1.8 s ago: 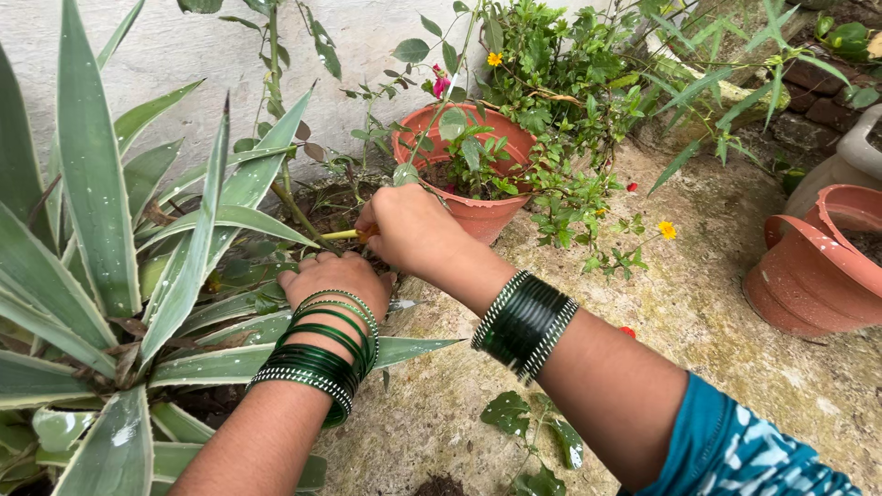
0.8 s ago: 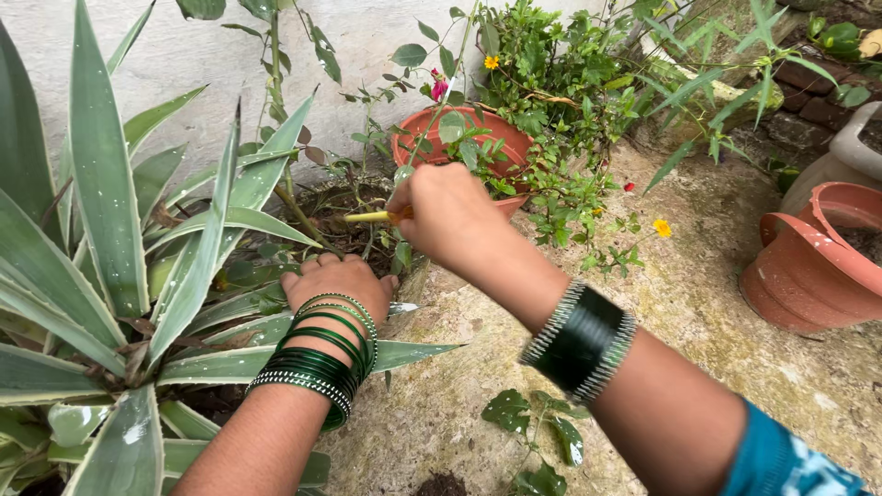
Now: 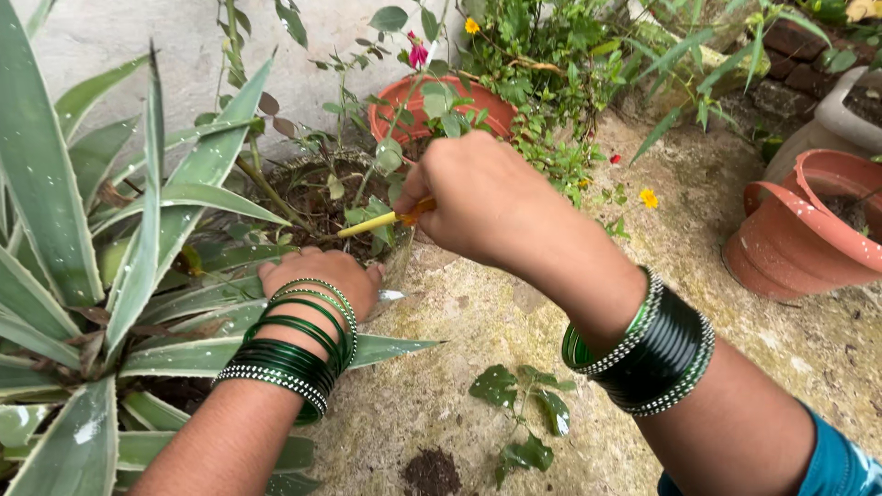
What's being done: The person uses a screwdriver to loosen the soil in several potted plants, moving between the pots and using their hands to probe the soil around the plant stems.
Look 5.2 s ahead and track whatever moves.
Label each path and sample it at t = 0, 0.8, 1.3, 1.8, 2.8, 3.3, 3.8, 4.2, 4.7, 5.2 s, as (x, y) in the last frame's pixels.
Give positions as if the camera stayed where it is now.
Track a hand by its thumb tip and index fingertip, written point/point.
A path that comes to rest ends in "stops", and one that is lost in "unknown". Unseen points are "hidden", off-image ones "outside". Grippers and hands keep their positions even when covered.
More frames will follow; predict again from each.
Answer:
yellow screwdriver with amber handle: (394, 218) (374, 232) (352, 234) (345, 236) (346, 247) (334, 231) (467, 221) (481, 239) (413, 255) (435, 246)
left hand: (376, 267)/(334, 272) (384, 269)/(330, 265) (379, 274)/(313, 250) (373, 276)/(336, 269) (379, 281)/(344, 275) (370, 277)/(345, 280) (363, 259)/(319, 259) (352, 288)/(305, 237) (350, 287)/(313, 215) (358, 302)/(313, 195)
right hand: (428, 217)/(405, 207) (419, 225)/(391, 230) (390, 245)/(366, 232) (384, 252)/(359, 238) (376, 249)/(358, 245) (367, 244)/(353, 237) (505, 249)/(482, 225) (522, 249)/(494, 233) (451, 266)/(428, 262) (467, 262)/(447, 251)

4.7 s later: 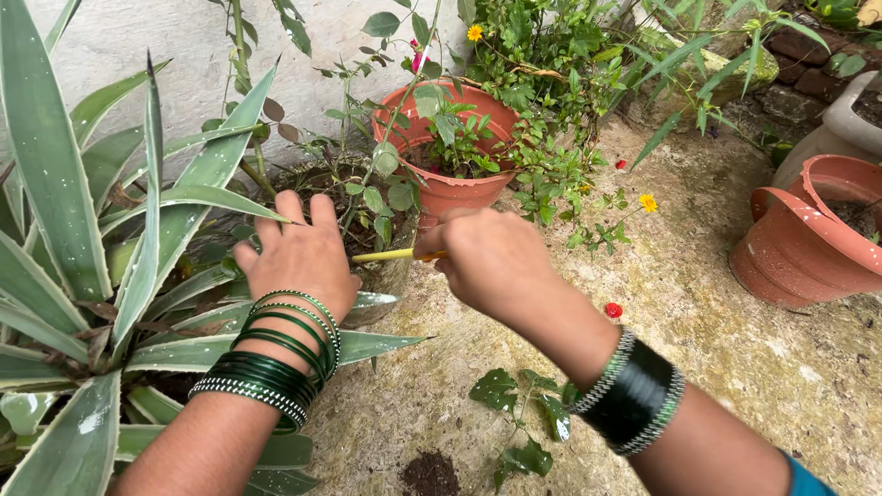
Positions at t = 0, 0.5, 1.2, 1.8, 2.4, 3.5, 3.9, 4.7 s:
yellow screwdriver with amber handle: (411, 252) (432, 244) (432, 238) (435, 232) (443, 203) (408, 197) (405, 215) (412, 208)
left hand: (350, 284)/(314, 213) (358, 299)/(314, 194) (359, 276)/(330, 189) (382, 282)/(393, 250) (390, 297)/(392, 268) (393, 299)/(391, 271) (391, 299)/(390, 272) (388, 278)/(387, 261)
right hand: (448, 264)/(426, 259) (465, 259)/(445, 248) (473, 242)/(448, 238) (464, 245)/(446, 235) (461, 223)/(449, 210) (420, 207)/(407, 189) (414, 230)/(401, 208) (424, 225)/(413, 203)

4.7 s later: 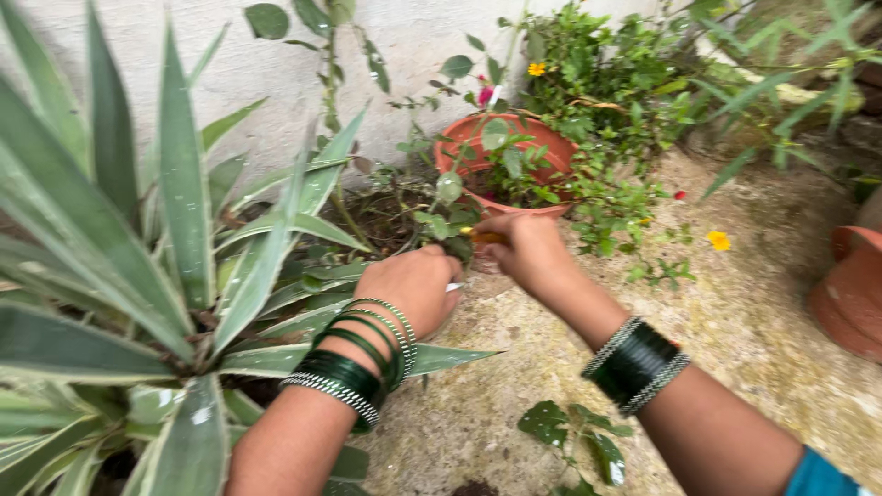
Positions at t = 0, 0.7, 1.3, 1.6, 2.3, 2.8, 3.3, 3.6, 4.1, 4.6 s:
yellow screwdriver with amber handle: (477, 234) (477, 243) (487, 247) (480, 259) (488, 240) (496, 293) (503, 296) (512, 275) (491, 234) (486, 224)
left hand: (454, 300)/(452, 283) (460, 285)/(460, 251) (483, 267)/(449, 211) (485, 274)/(450, 211) (486, 288)/(465, 216) (486, 289)/(463, 216) (484, 288)/(460, 216) (483, 289)/(460, 219) (481, 295)/(455, 225) (478, 297)/(453, 227)
right hand: (487, 251)/(477, 229) (488, 259)/(480, 235) (494, 263)/(496, 246) (485, 274)/(488, 261) (495, 253)/(489, 231) (519, 320)/(510, 302) (521, 323)/(518, 308) (534, 297)/(519, 266) (488, 244)/(494, 222) (474, 235)/(487, 214)

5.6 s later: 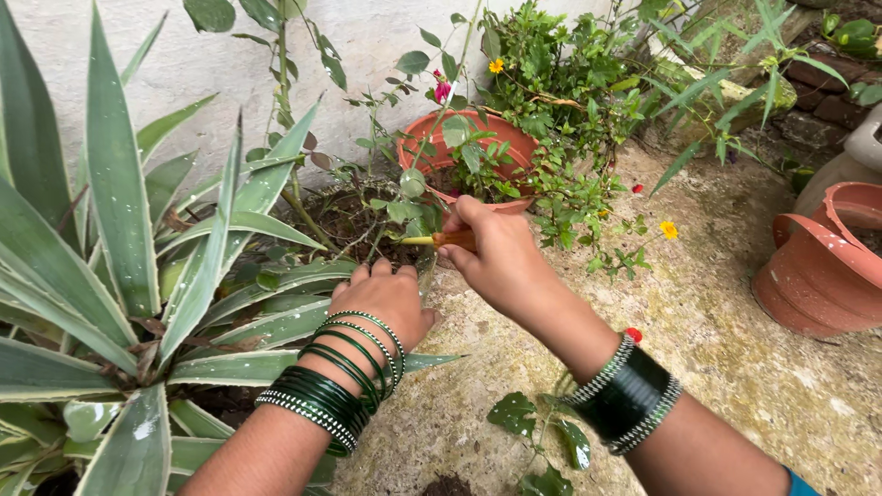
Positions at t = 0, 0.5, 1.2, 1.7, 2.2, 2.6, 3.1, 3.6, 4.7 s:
yellow screwdriver with amber handle: (434, 240) (443, 245) (454, 217) (449, 211) (444, 239) (419, 241) (435, 227) (474, 240) (455, 244)
left hand: (435, 319)/(404, 278) (438, 331)/(408, 313) (434, 329)/(405, 312) (432, 325)/(406, 292) (433, 326)/(406, 296) (435, 323)/(406, 292) (432, 255)/(401, 235) (442, 187)/(459, 190) (430, 180)/(449, 222)
right hand: (443, 248)/(456, 231) (458, 242)/(462, 232) (464, 225)/(473, 210) (459, 224)/(465, 209) (456, 247)/(461, 234) (430, 251)/(431, 235) (450, 240)/(448, 223) (466, 249)/(471, 231) (473, 250)/(473, 232)

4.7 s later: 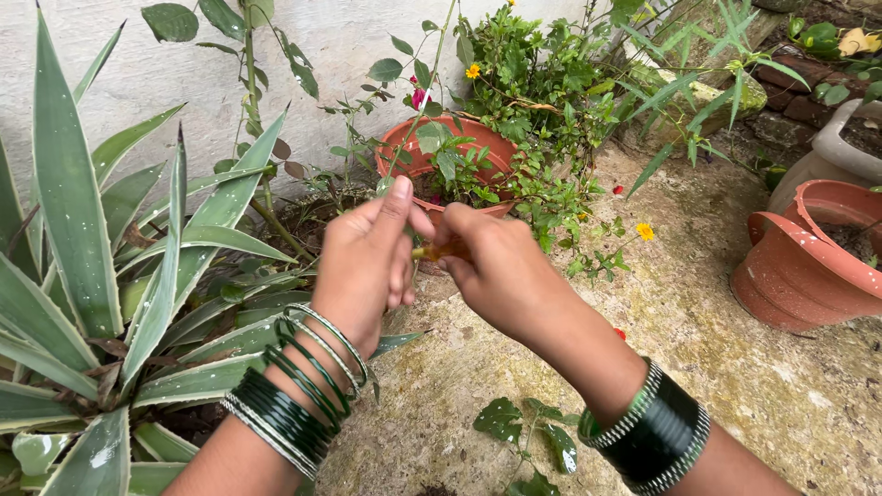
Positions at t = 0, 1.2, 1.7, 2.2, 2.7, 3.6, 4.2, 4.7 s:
yellow screwdriver with amber handle: (430, 252) (430, 243) (418, 249) (415, 228) (404, 236) (397, 227) (430, 237) (475, 284)
left hand: (401, 189)/(422, 231) (442, 287)/(417, 311) (446, 310)/(419, 317) (436, 312)/(417, 311) (443, 311)/(420, 316) (433, 291)/(402, 281) (445, 298)/(412, 270) (465, 310)/(429, 294)
right hand: (448, 257)/(447, 240) (452, 251)/(451, 239) (452, 243)/(441, 233) (437, 246)/(432, 236) (433, 245)/(419, 232) (418, 213)/(411, 206) (456, 240)/(441, 235) (504, 288)/(499, 284)

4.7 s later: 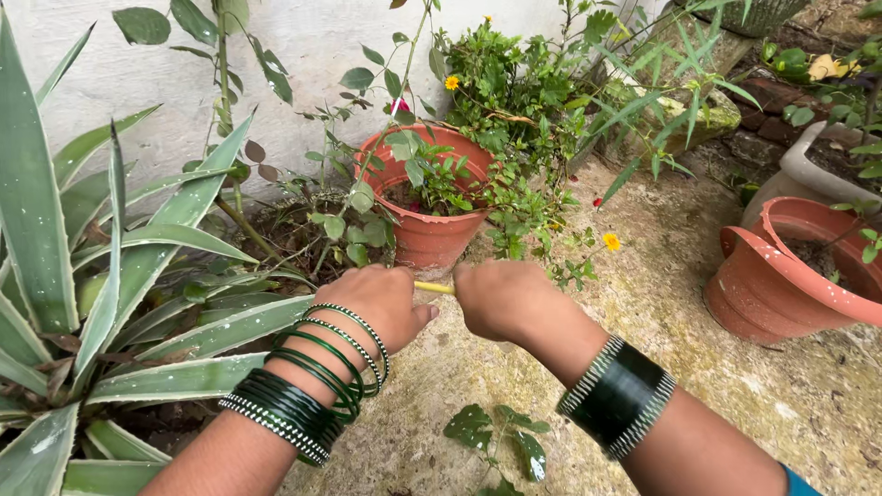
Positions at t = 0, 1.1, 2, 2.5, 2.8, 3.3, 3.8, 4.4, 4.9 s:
yellow screwdriver with amber handle: (446, 289) (442, 334) (426, 283) (423, 267) (388, 278) (404, 279) (371, 283) (389, 277) (419, 245)
left hand: (434, 314)/(399, 299) (433, 312)/(398, 288) (424, 301)/(384, 300) (422, 341)/(385, 337) (422, 340)/(386, 330) (420, 342)/(386, 328) (418, 344)/(386, 324) stops
right hand: (474, 294)/(471, 290) (462, 358)/(456, 333) (445, 283)/(447, 270) (447, 264)/(452, 260) (405, 273)/(407, 266) (416, 292)/(414, 277) (389, 290)/(387, 273) (410, 283)/(409, 266) (433, 258)/(431, 243)

